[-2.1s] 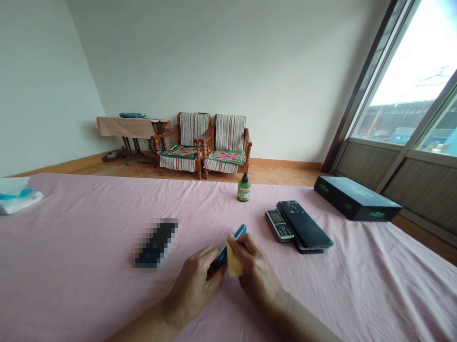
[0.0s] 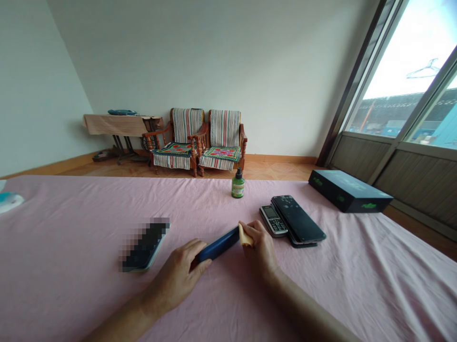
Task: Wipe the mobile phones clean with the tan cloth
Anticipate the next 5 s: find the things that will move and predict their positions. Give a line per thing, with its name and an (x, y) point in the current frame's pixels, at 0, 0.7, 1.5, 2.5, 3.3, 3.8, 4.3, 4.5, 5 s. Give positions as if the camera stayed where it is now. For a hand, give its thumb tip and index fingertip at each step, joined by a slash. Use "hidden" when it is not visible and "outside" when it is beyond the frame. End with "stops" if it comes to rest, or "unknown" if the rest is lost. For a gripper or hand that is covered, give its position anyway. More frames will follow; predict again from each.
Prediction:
blue keypad phone: (218, 246) (221, 242) (225, 252) (224, 249) (221, 249) (217, 251) stops
tan cloth: (245, 237) (253, 241) (250, 241) (228, 276) (234, 262) (238, 262) (228, 290) (238, 279) (233, 287)
left hand: (210, 259)/(214, 258) (217, 259)/(218, 231) (221, 268)/(228, 249) (215, 271)/(227, 260) (215, 264)/(223, 260) (210, 258)/(217, 247) (211, 259)/(218, 247) stops
right hand: (246, 244)/(234, 236) (246, 231)/(245, 245) (245, 238)/(238, 240) (231, 273)/(214, 251) (238, 263)/(219, 243) (235, 256)/(221, 240) (237, 282)/(220, 255) (241, 272)/(227, 249) (239, 274)/(222, 257)

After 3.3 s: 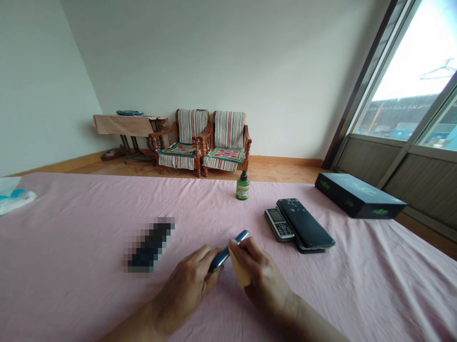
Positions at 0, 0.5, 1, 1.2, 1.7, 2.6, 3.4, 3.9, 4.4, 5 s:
blue keypad phone: (226, 252) (222, 253) (222, 253) (220, 253) (223, 254) (223, 253) (231, 263) (234, 272) stops
tan cloth: (239, 266) (244, 266) (234, 295) (245, 284) (240, 293) (243, 286) (257, 257) (249, 256) (243, 284) (245, 254)
left hand: (220, 267)/(228, 263) (215, 261)/(223, 250) (216, 262)/(224, 249) (218, 261)/(224, 249) (218, 264)/(224, 252) (218, 263)/(224, 253) (218, 273)/(233, 266) (228, 312)/(237, 276) (229, 310)/(235, 257) (233, 316)/(234, 256)
right hand: (244, 267)/(225, 245) (240, 259)/(227, 243) (243, 287)/(227, 258) (248, 276)/(233, 253) (246, 279)/(228, 260) (244, 275)/(231, 261) (251, 252)/(239, 243) (247, 256)/(234, 250) (245, 275)/(232, 277) (247, 255)/(239, 259)

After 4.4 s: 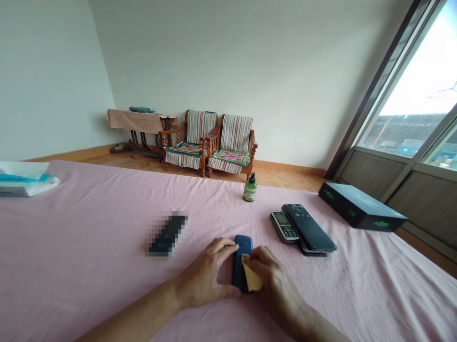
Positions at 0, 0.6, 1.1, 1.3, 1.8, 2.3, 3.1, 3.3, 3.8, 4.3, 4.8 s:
tan cloth: (251, 276) (252, 250) (255, 253) (253, 250) (252, 246) (247, 250) (244, 252) (243, 245) (250, 295) (248, 250) (249, 287)
left hand: (238, 296)/(245, 250) (242, 301)/(244, 250) (243, 302)/(244, 250) (242, 301)/(244, 250) (243, 302)/(244, 250) (243, 301)/(245, 251) (244, 299)/(242, 250) (243, 299)/(242, 250) (238, 292)/(243, 243) stops
right hand: (253, 268)/(241, 268) (254, 251)/(247, 253) (255, 251)/(248, 252) (256, 250)/(248, 250) (253, 247)/(246, 250) (247, 246)/(242, 251) (244, 245)/(237, 251) (242, 242)/(235, 246) (242, 284)/(231, 287) (244, 246)/(235, 245) (240, 281)/(231, 278)

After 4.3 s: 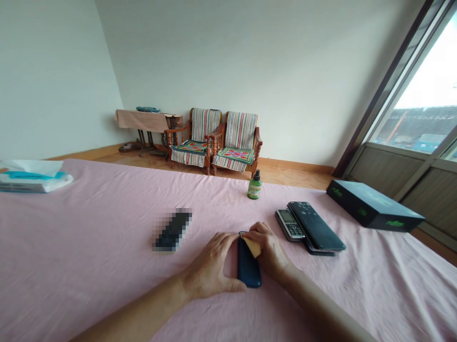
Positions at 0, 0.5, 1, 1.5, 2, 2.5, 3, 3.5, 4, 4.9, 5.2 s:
blue keypad phone: (248, 261) (246, 252) (250, 257) (249, 256) (251, 254) (242, 247) (234, 237) (249, 231) (289, 218) (292, 219) (292, 219)
tan cloth: (252, 246) (252, 283) (271, 257) (260, 268) (266, 260) (270, 257) (271, 249) (286, 273) (309, 286) (307, 287) (305, 278)
left hand: (247, 293)/(244, 238) (243, 290)/(244, 239) (248, 291)/(246, 242) (245, 289)/(247, 245) (242, 279)/(250, 242) (239, 259)/(246, 242) (229, 235)/(231, 232) (249, 227)/(236, 237) (287, 215)/(283, 214) (224, 217)/(226, 206) (184, 227)/(179, 212)
right hand: (248, 242)/(239, 241) (244, 276)/(235, 274) (265, 253)/(255, 246) (256, 267)/(247, 262) (257, 260)/(249, 254) (258, 249)/(250, 252) (261, 239)/(255, 246) (272, 259)/(267, 266) (294, 272)/(284, 277) (293, 272)/(286, 282) (291, 266)/(285, 275)

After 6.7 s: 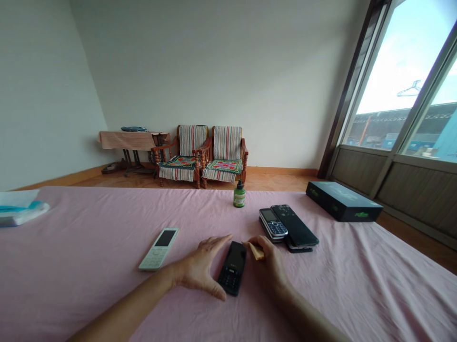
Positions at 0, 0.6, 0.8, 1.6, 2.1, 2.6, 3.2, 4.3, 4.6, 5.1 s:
tan cloth: (256, 251) (242, 255) (242, 256) (238, 263) (233, 260) (233, 256) (232, 258) (244, 281) (239, 274) (237, 288)
left hand: (225, 303)/(232, 238) (237, 308)/(234, 234) (232, 305)/(232, 241) (231, 308)/(230, 247) (232, 306)/(230, 252) (232, 305)/(230, 251) (231, 305)/(230, 252) (231, 302)/(230, 248) stops
right hand: (248, 244)/(247, 248) (242, 254)/(236, 260) (241, 255)/(234, 258) (239, 257)/(229, 260) (238, 259)/(224, 258) (235, 256)/(222, 256) (233, 254)/(222, 258) (243, 275)/(234, 283) (239, 272)/(230, 278) (234, 283)/(226, 285)

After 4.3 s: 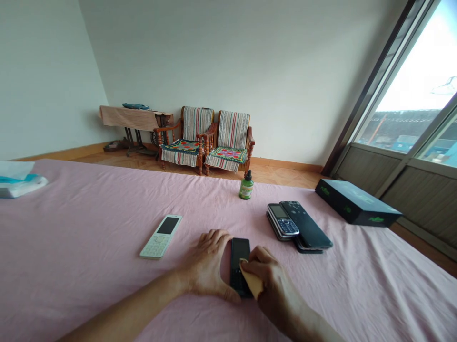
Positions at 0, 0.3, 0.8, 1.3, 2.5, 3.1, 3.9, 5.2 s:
tan cloth: (251, 279) (247, 271) (244, 286) (257, 262) (252, 288) (250, 289) (247, 284) (262, 286)
right hand: (250, 272)/(241, 281) (246, 269)/(237, 275) (241, 281)/(233, 282) (255, 264)/(246, 266) (254, 284)/(238, 283) (249, 283)/(238, 283) (248, 284)/(238, 284) (260, 279)/(249, 287)

